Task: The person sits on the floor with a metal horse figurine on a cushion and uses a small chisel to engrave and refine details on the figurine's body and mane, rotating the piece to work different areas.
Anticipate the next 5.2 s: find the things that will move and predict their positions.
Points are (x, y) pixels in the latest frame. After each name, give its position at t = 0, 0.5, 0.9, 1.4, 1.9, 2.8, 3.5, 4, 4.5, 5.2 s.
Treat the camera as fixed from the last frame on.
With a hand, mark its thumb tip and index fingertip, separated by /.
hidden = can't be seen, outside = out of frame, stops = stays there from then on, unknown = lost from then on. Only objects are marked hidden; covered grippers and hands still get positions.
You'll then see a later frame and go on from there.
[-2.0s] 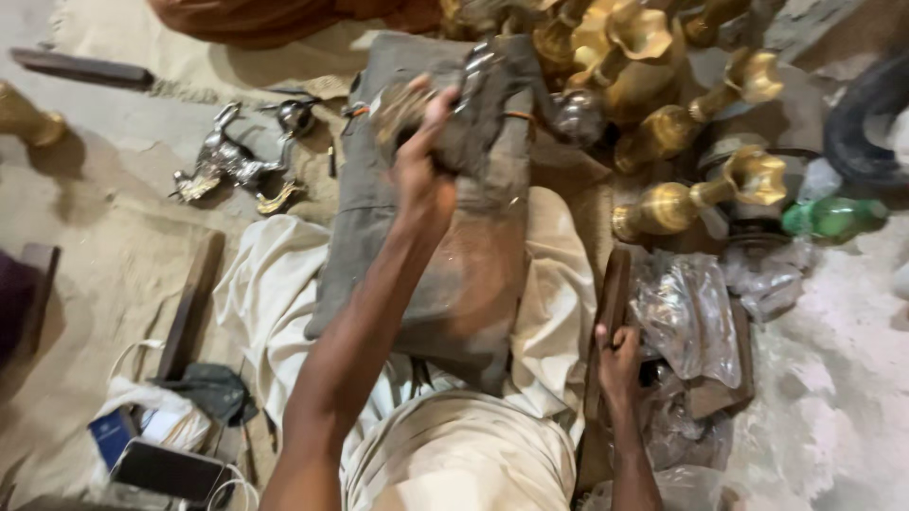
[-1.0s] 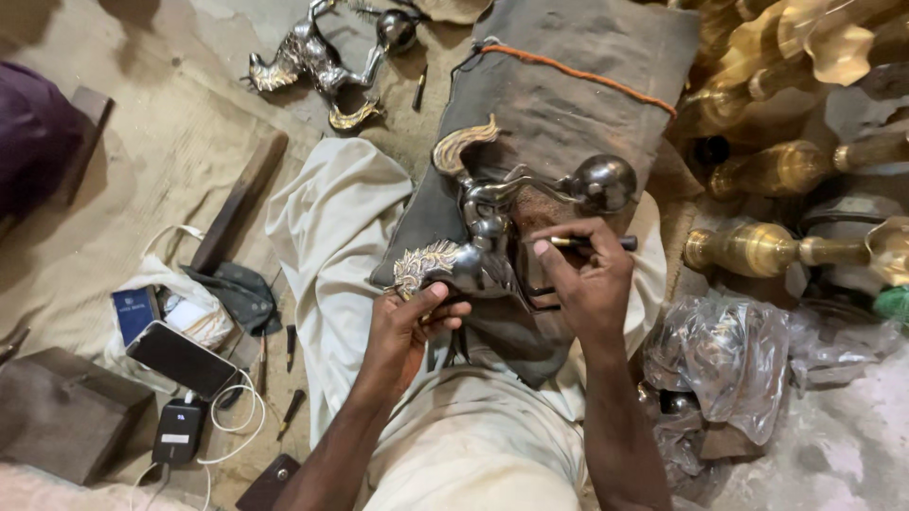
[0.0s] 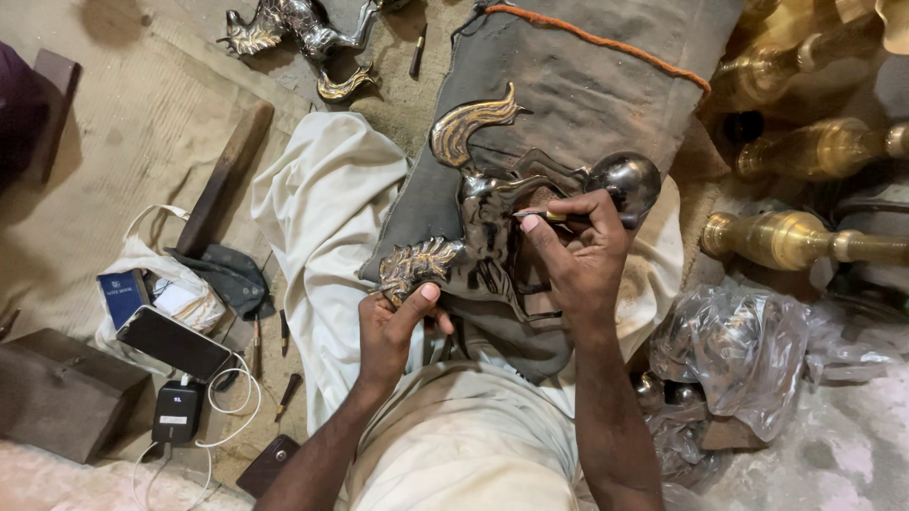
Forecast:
dark metal horse figurine with gold mane and ball base: (487, 227) (482, 227) (485, 228) (496, 227) (500, 228) (510, 231) (508, 238) (502, 235) stops
small chisel with dark handle: (565, 217) (562, 222) (573, 238) (585, 250) (584, 267) (593, 284) (598, 309) (590, 241) (583, 226) (586, 230)
left hand: (430, 288)/(440, 300) (426, 288)/(437, 295) (431, 287)/(440, 291) (442, 286)/(452, 287) (447, 286)/(458, 290) (456, 288)/(465, 289) (455, 293)/(464, 295) stops
right hand: (531, 219)/(553, 208) (526, 227)/(546, 222) (531, 238)/(551, 232) (541, 248)/(559, 246) (541, 271)/(555, 266) (553, 296)/(566, 286) (558, 328)/(569, 317) (548, 242)/(567, 232) (539, 233)/(558, 223) (545, 244)/(561, 233)

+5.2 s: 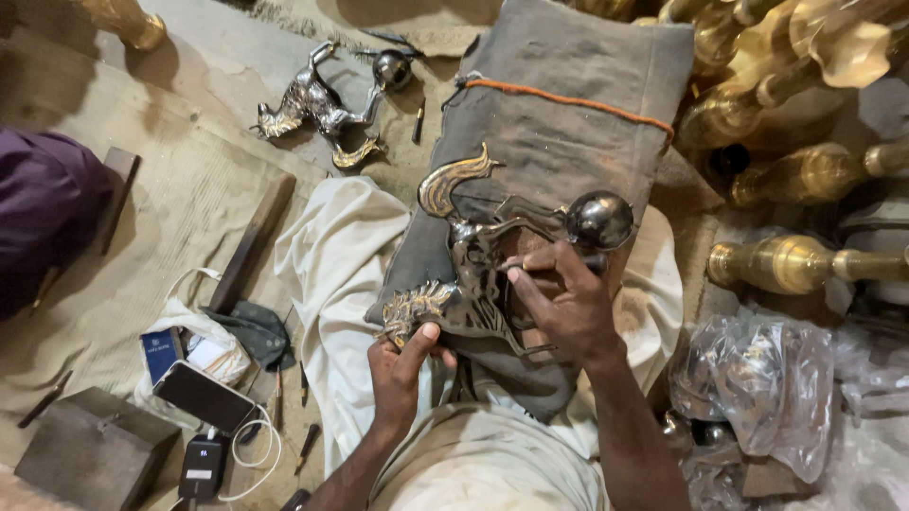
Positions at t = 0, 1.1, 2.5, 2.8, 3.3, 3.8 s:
small chisel with dark handle: (551, 263) (555, 309) (565, 325) (573, 267) (562, 234) (562, 237)
left hand: (431, 326)/(443, 331) (432, 323)/(443, 330) (433, 331)/(444, 333) (457, 344)/(467, 351) (459, 336)/(471, 346) (461, 336)/(472, 345)
right hand: (516, 277)/(529, 267) (515, 312)/(528, 307) (526, 328)/(530, 325) (530, 254)/(546, 251) (529, 221)/(545, 221) (526, 227)/(541, 230)

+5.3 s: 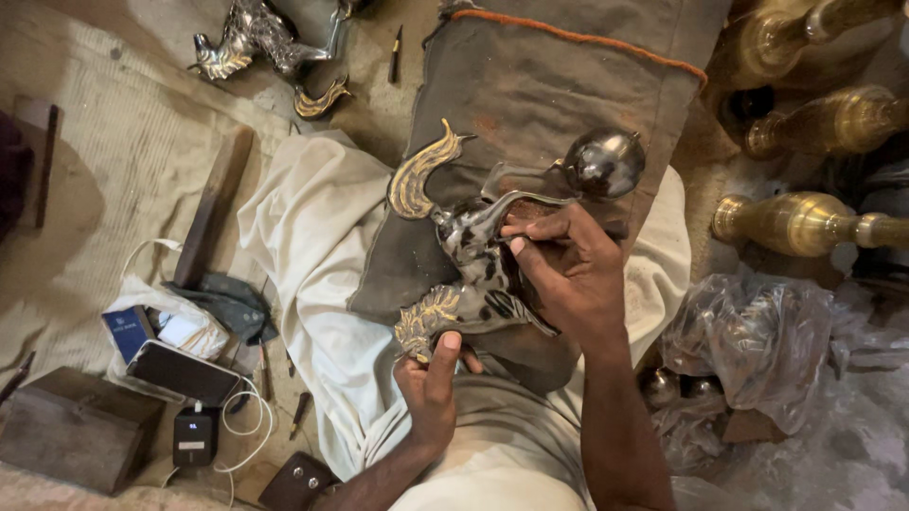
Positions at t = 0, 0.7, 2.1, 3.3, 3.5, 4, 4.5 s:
dark metal horse figurine with gold mane and ball base: (479, 255) (477, 255) (454, 213) (541, 311) (536, 318) (521, 307) (519, 296)
small chisel with dark handle: (565, 231) (564, 237) (632, 231) (759, 167) (749, 166) (757, 212) (743, 233)
left hand: (450, 337)/(463, 340) (448, 339)/(459, 348) (348, 231)/(336, 204) (493, 347)/(458, 277) (484, 354)/(456, 282) (463, 338)/(444, 276) (447, 314)/(410, 260)
right hand: (519, 244)/(535, 241) (516, 225)/(542, 221) (578, 257)/(607, 226) (631, 225)/(650, 203) (638, 227)/(653, 217) (624, 246)/(635, 239) (621, 256)/(634, 245)

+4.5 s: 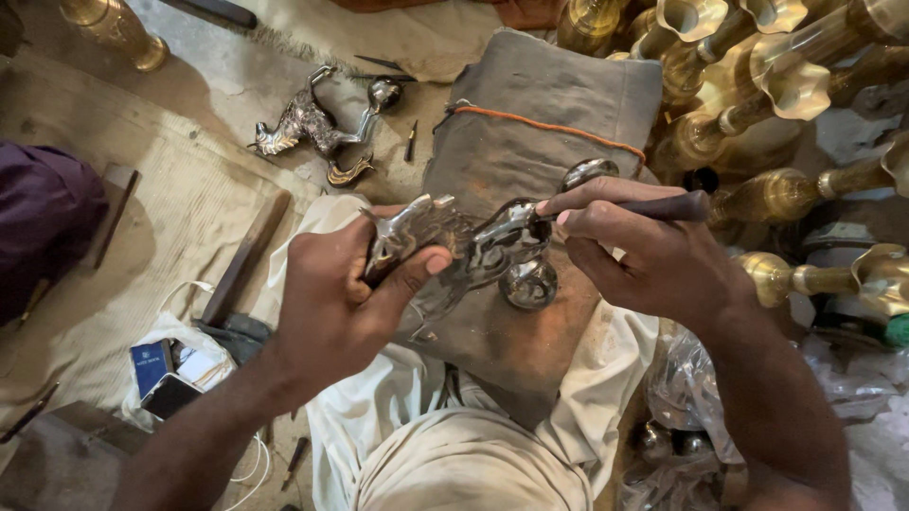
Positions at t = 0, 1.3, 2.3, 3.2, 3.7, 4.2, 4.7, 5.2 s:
dark metal horse figurine with gold mane and ball base: (490, 248) (492, 223) (485, 226) (469, 219) (468, 217) (474, 212) (484, 217) (504, 228)
small chisel with dark handle: (625, 210) (619, 209) (611, 223) (590, 243) (587, 249) (588, 264) (625, 219) (629, 151)
left hand: (444, 256)/(422, 226) (430, 223)/(416, 190) (420, 211)/(409, 181) (409, 196)/(396, 174) (407, 188)/(392, 166) (417, 184)/(401, 158) (432, 189)/(416, 164) (473, 207)/(450, 184)
right hand: (559, 233)/(562, 220) (546, 211)/(576, 203) (549, 224)/(581, 220) (539, 237)/(569, 234) (534, 243)/(563, 242) (535, 252)/(562, 253) (570, 221)/(594, 210) (562, 180)/(582, 160)

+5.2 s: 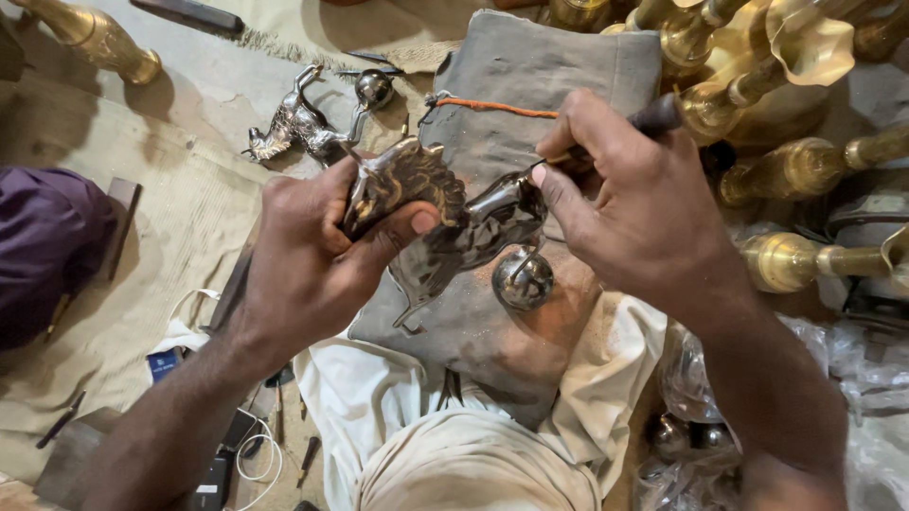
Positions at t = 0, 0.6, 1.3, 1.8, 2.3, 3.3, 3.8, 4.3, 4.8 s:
dark metal horse figurine with gold mane and ball base: (472, 234) (471, 233) (471, 226) (470, 220) (476, 217) (489, 221) (522, 223) (497, 315) (489, 310)
small chisel with dark handle: (606, 139) (615, 149) (607, 174) (606, 189) (620, 216) (605, 259) (724, 302) (622, 333) (601, 291)
left hand: (433, 215)/(412, 190) (433, 215)/(415, 187) (413, 208)/(400, 177) (401, 199)/(389, 168) (405, 192)/(388, 161) (442, 181)/(416, 140) (445, 271)/(493, 245) (468, 404)/(498, 383) (480, 393)/(504, 372)
right hand: (535, 177)/(555, 153) (542, 188)/(556, 170) (543, 198)/(559, 185) (547, 202)/(570, 200) (557, 223)/(587, 218) (557, 251)/(583, 248) (699, 305)/(743, 305) (586, 326)/(596, 319) (564, 278)/(585, 278)

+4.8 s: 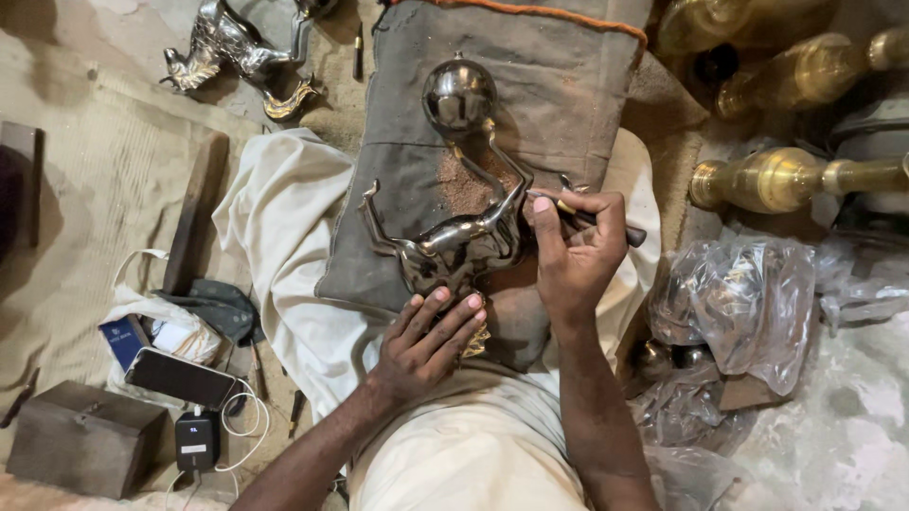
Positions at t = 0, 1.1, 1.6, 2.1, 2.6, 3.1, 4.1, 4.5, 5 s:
small chisel with dark handle: (585, 214) (585, 215) (592, 218) (592, 223) (607, 234) (626, 249) (636, 249) (595, 220) (579, 204)
right hand: (543, 202)/(567, 200) (541, 221)/(558, 213) (539, 228)/(558, 219) (541, 235)/(559, 228) (551, 240)/(572, 235) (563, 247)/(592, 246) (570, 252)/(602, 242) (545, 220)/(562, 213) (533, 213)/(558, 199)

